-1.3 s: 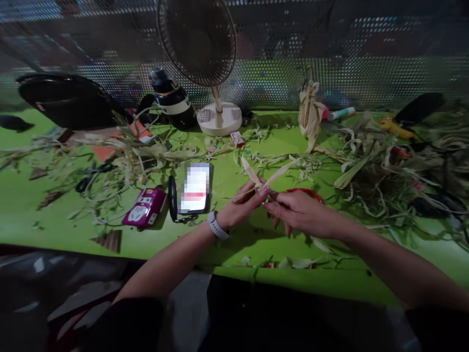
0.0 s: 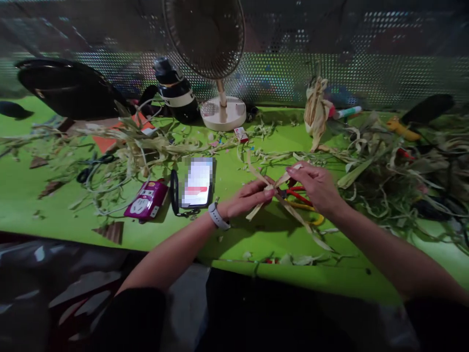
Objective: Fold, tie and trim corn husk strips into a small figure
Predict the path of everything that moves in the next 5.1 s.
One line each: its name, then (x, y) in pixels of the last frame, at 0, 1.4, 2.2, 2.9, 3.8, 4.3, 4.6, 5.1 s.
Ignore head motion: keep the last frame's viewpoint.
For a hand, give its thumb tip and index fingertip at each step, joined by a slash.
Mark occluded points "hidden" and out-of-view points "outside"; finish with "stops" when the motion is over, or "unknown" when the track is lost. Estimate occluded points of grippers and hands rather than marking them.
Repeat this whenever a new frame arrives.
small knotted corn husk strip figure: (273, 189) (273, 186) (259, 173) (267, 201) (265, 172) (269, 184) (268, 181) (260, 174)
left hand: (276, 194)/(277, 194) (269, 189)/(271, 193) (261, 170)/(267, 179) (270, 212)/(268, 213) (253, 163)/(260, 168) (274, 186)/(278, 188) (275, 185)/(274, 177) (266, 173)/(261, 167)
right hand: (284, 171)/(286, 186) (275, 175)/(291, 192) (271, 192)/(265, 191) (274, 202)/(278, 205) (279, 187)/(283, 186) (275, 189)/(277, 185) (276, 183)/(279, 180) (273, 188)/(277, 180)

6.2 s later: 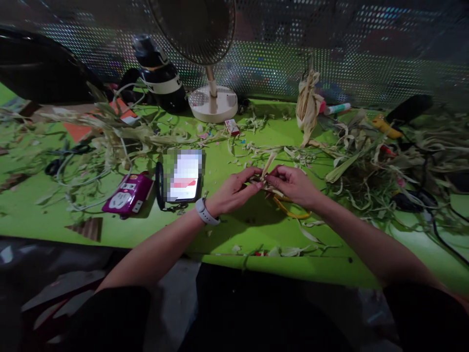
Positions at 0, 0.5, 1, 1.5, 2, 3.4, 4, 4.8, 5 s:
small knotted corn husk strip figure: (262, 179) (254, 171) (256, 179) (259, 175) (251, 166) (265, 180) (262, 177) (265, 190) (269, 205)
left hand: (262, 185)/(267, 176) (258, 173)/(256, 167) (261, 186)/(263, 181) (263, 181)/(266, 175) (257, 167)/(255, 168) (264, 188)/(268, 181) (270, 185)/(267, 181) (273, 201)/(270, 199) (272, 218)/(270, 215)
right hand: (265, 178)/(268, 183) (265, 179)/(265, 178) (268, 184)/(263, 182) (268, 177)/(268, 180) (278, 178)/(274, 156) (267, 184)/(272, 170) (282, 182)/(287, 165) (279, 168)/(284, 172) (264, 198)/(278, 204)

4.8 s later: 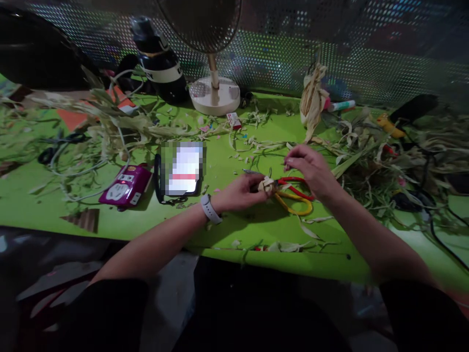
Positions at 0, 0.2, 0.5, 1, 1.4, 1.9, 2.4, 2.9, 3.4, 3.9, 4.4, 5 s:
small knotted corn husk strip figure: (267, 185) (270, 200) (272, 201) (271, 206) (267, 182) (270, 190) (262, 177) (263, 179) (264, 178) (261, 169) (260, 176) (254, 176)
left hand: (274, 196)/(271, 195) (272, 214)/(271, 210) (274, 211)/(270, 211) (283, 210)/(276, 221) (269, 175)/(274, 185) (275, 183)/(274, 187) (269, 171)/(263, 177) (268, 172)/(266, 179) (271, 176)/(262, 177) (264, 168)/(259, 171) (268, 172)/(266, 179) (264, 175)/(259, 181)
right hand: (282, 163)/(287, 167) (265, 193)/(279, 200) (265, 185)/(278, 194) (262, 181)/(277, 190) (280, 153)/(281, 181) (277, 164)/(289, 180) (268, 176)/(281, 190) (272, 176)/(282, 187) (276, 170)/(288, 182) (273, 166)/(277, 184) (270, 182)/(277, 187) (273, 172)/(278, 178)

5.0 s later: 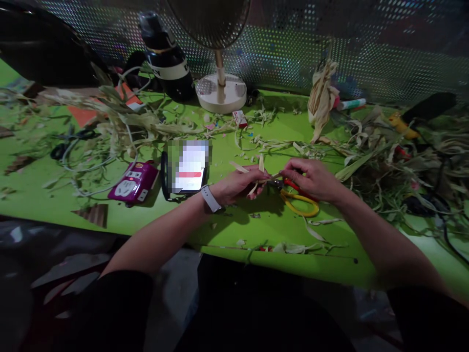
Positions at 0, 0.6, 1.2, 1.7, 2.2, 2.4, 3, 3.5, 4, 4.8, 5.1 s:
small knotted corn husk strip figure: (260, 176) (270, 165) (268, 170) (264, 174) (260, 171) (265, 168) (265, 173) (265, 175) (264, 183) (273, 169) (269, 167)
left hand: (270, 175)/(265, 180) (276, 174)/(277, 175) (277, 184)/(273, 160) (276, 181)/(272, 172) (272, 177)/(266, 171) (269, 176)/(270, 165) (269, 181)/(279, 164) (268, 183)/(281, 165) (279, 195)/(279, 189) (270, 183)/(276, 151) (267, 182)/(287, 161)
right hand: (280, 172)/(284, 178) (274, 175)/(273, 178) (274, 181)/(275, 188) (273, 183)/(272, 189) (276, 181)/(278, 188) (284, 166)/(286, 164) (270, 188)/(276, 196) (273, 190)/(281, 200) (274, 174)/(280, 186) (309, 147)/(308, 163) (269, 188)/(277, 197)

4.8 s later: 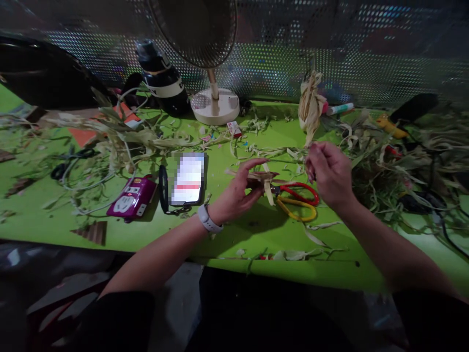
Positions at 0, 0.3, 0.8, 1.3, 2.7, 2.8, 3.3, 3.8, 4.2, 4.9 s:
small knotted corn husk strip figure: (267, 177) (263, 175) (262, 174) (267, 183) (266, 197) (268, 191) (266, 184) (258, 177) stops
left hand: (265, 190)/(268, 159) (262, 190)/(279, 169) (261, 184)/(266, 150) (265, 179)/(257, 190) (265, 182)/(276, 189) (263, 183)/(278, 184) (270, 185)/(276, 184) (262, 170)/(272, 174) (263, 179)/(267, 174) (269, 181)/(261, 188)
right hand: (298, 154)/(300, 169) (265, 195)/(273, 204) (266, 192)/(273, 201) (277, 195)/(276, 199) (275, 201)/(279, 206) (275, 195)/(280, 198) (271, 184)/(276, 182) (269, 181)/(273, 190) (272, 181)/(279, 192) (272, 184)/(282, 193)

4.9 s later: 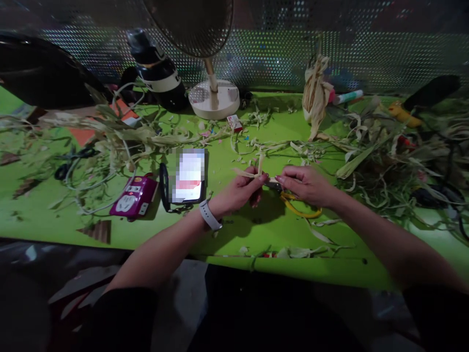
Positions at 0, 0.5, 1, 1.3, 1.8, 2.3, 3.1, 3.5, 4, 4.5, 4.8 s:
small knotted corn husk strip figure: (259, 176) (261, 179) (276, 225) (273, 215) (273, 209) (266, 194) (266, 190) (267, 190) (260, 177) (258, 177) (263, 170)
left hand: (272, 177)/(264, 185) (271, 185)/(272, 189) (283, 232)/(285, 234) (286, 207)/(279, 228) (287, 209)/(278, 227) (275, 182)/(270, 200) (274, 181)/(274, 196) (272, 178)/(274, 193) (261, 173)/(273, 172) (265, 175)/(267, 175) (263, 169)/(273, 170)
right hand: (276, 180)/(286, 190) (278, 184)/(290, 192) (262, 204)/(259, 200) (265, 190)/(271, 191) (268, 180)/(272, 186) (271, 177)/(277, 189) (273, 173)/(282, 184) (284, 159)/(289, 173) (254, 194)/(259, 202) (255, 199)/(265, 204) (266, 186)/(274, 195)

